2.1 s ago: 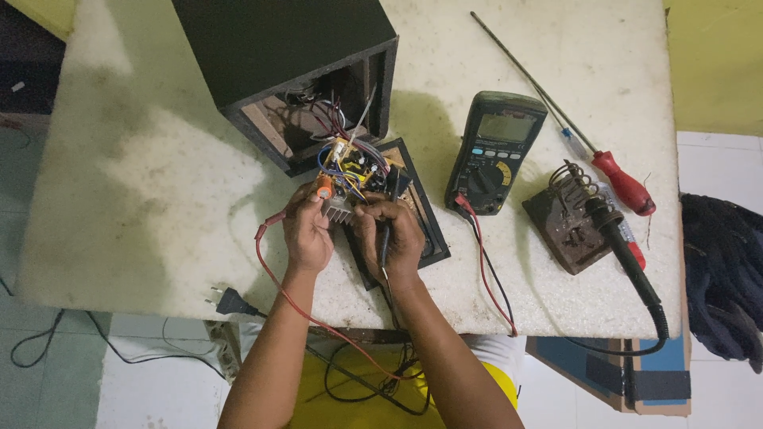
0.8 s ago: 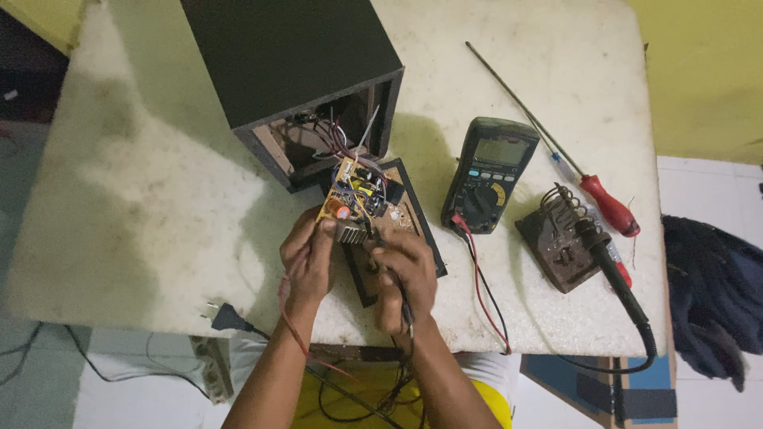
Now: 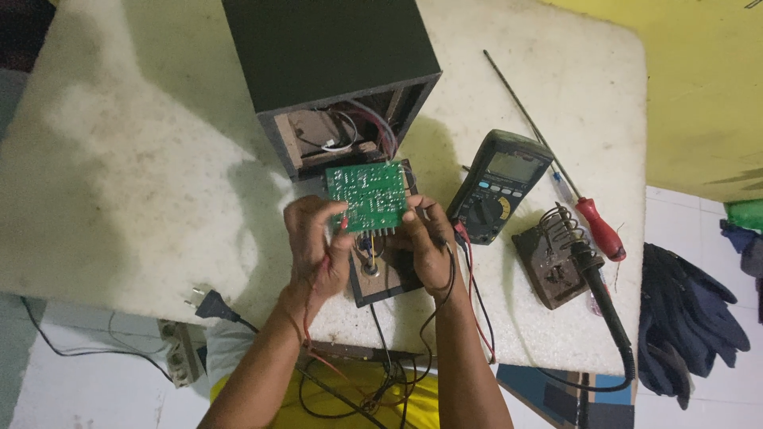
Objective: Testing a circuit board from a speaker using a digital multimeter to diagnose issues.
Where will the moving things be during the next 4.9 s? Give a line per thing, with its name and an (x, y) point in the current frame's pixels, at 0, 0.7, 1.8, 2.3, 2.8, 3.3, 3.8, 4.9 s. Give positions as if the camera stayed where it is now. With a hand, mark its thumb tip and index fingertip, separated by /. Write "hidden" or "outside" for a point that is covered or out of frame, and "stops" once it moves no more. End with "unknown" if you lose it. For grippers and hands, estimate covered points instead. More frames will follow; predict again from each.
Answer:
green circuit board: (366, 197) (359, 201) (355, 200) (357, 201) (360, 201) (360, 201) (364, 200) (333, 206)
red multimeter probe: (334, 242) (337, 249) (345, 255) (349, 251) (350, 248) (347, 245) (339, 242) (275, 229)
black multimeter probe: (433, 229) (429, 234) (426, 235) (439, 227) (441, 229) (442, 229) (432, 234) (360, 271)
left hand: (348, 236)/(346, 204) (368, 235)/(350, 227) (375, 230)/(374, 221) (377, 227)/(380, 214) (379, 227)/(380, 217) (376, 227)/(374, 217) (368, 227)/(365, 215) (302, 209)/(314, 199)
right hand: (407, 211)/(402, 200) (401, 219)/(401, 206) (395, 219)/(397, 206) (427, 223)/(433, 217) (429, 220)/(432, 220) (431, 221)/(431, 221) (415, 228)/(418, 208) (319, 245)/(351, 217)

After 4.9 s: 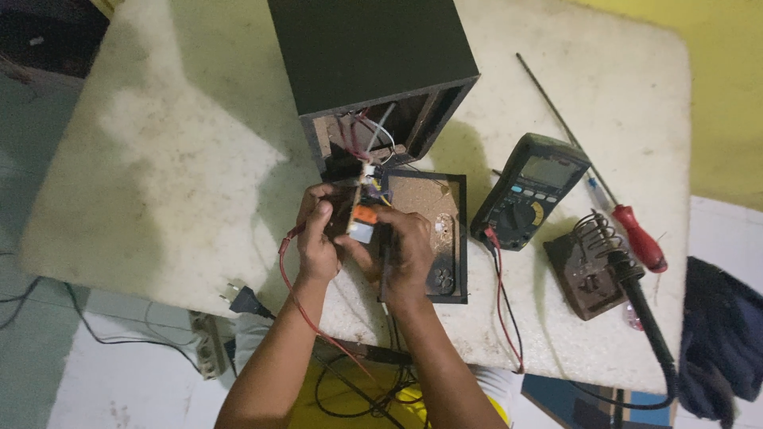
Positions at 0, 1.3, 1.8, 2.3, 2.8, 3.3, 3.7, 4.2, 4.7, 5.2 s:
green circuit board: (361, 205) (367, 197) (410, 195) (399, 198) (391, 200) (384, 196) stops
red multimeter probe: (304, 226) (305, 226) (384, 252) (348, 233) (359, 256) (356, 247) (359, 245) (358, 232) (364, 228) (365, 228)
black multimeter probe: (386, 269) (380, 255) (457, 241) (467, 228) (465, 230) (452, 228) (446, 250) (442, 249) (438, 246) (434, 245)
left hand: (331, 207)/(342, 198) (324, 210)/(336, 187) (414, 232)/(404, 196) (360, 217)/(365, 182) (374, 223)/(370, 192) (367, 216)/(367, 191) (370, 217)/(367, 190) (387, 218)/(376, 196) (400, 216)/(385, 209) (400, 216)/(387, 210)
right hand: (347, 242)/(378, 216) (346, 244)/(360, 206) (422, 220)/(405, 202) (437, 212)/(417, 195) (432, 213)/(410, 188) (434, 219)/(421, 205) (431, 232)/(442, 232) (422, 227)/(430, 226) (417, 224)/(423, 225) (418, 221)/(422, 222)

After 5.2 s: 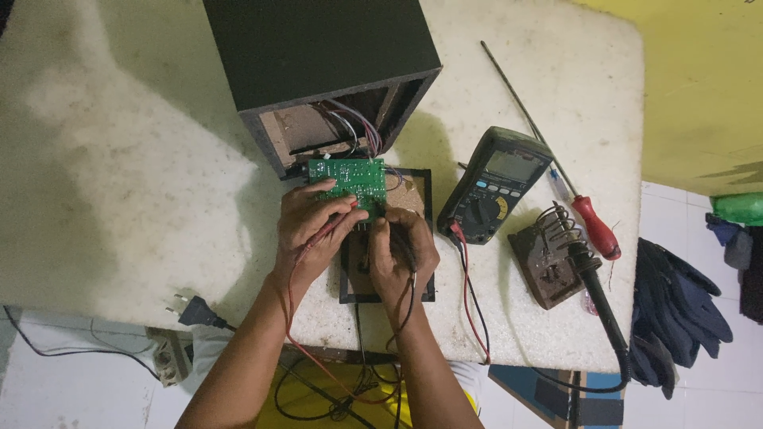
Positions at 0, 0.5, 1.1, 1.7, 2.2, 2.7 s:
right hand: (383, 218)/(388, 218) (401, 221)/(399, 217) (396, 221)/(397, 217) stops

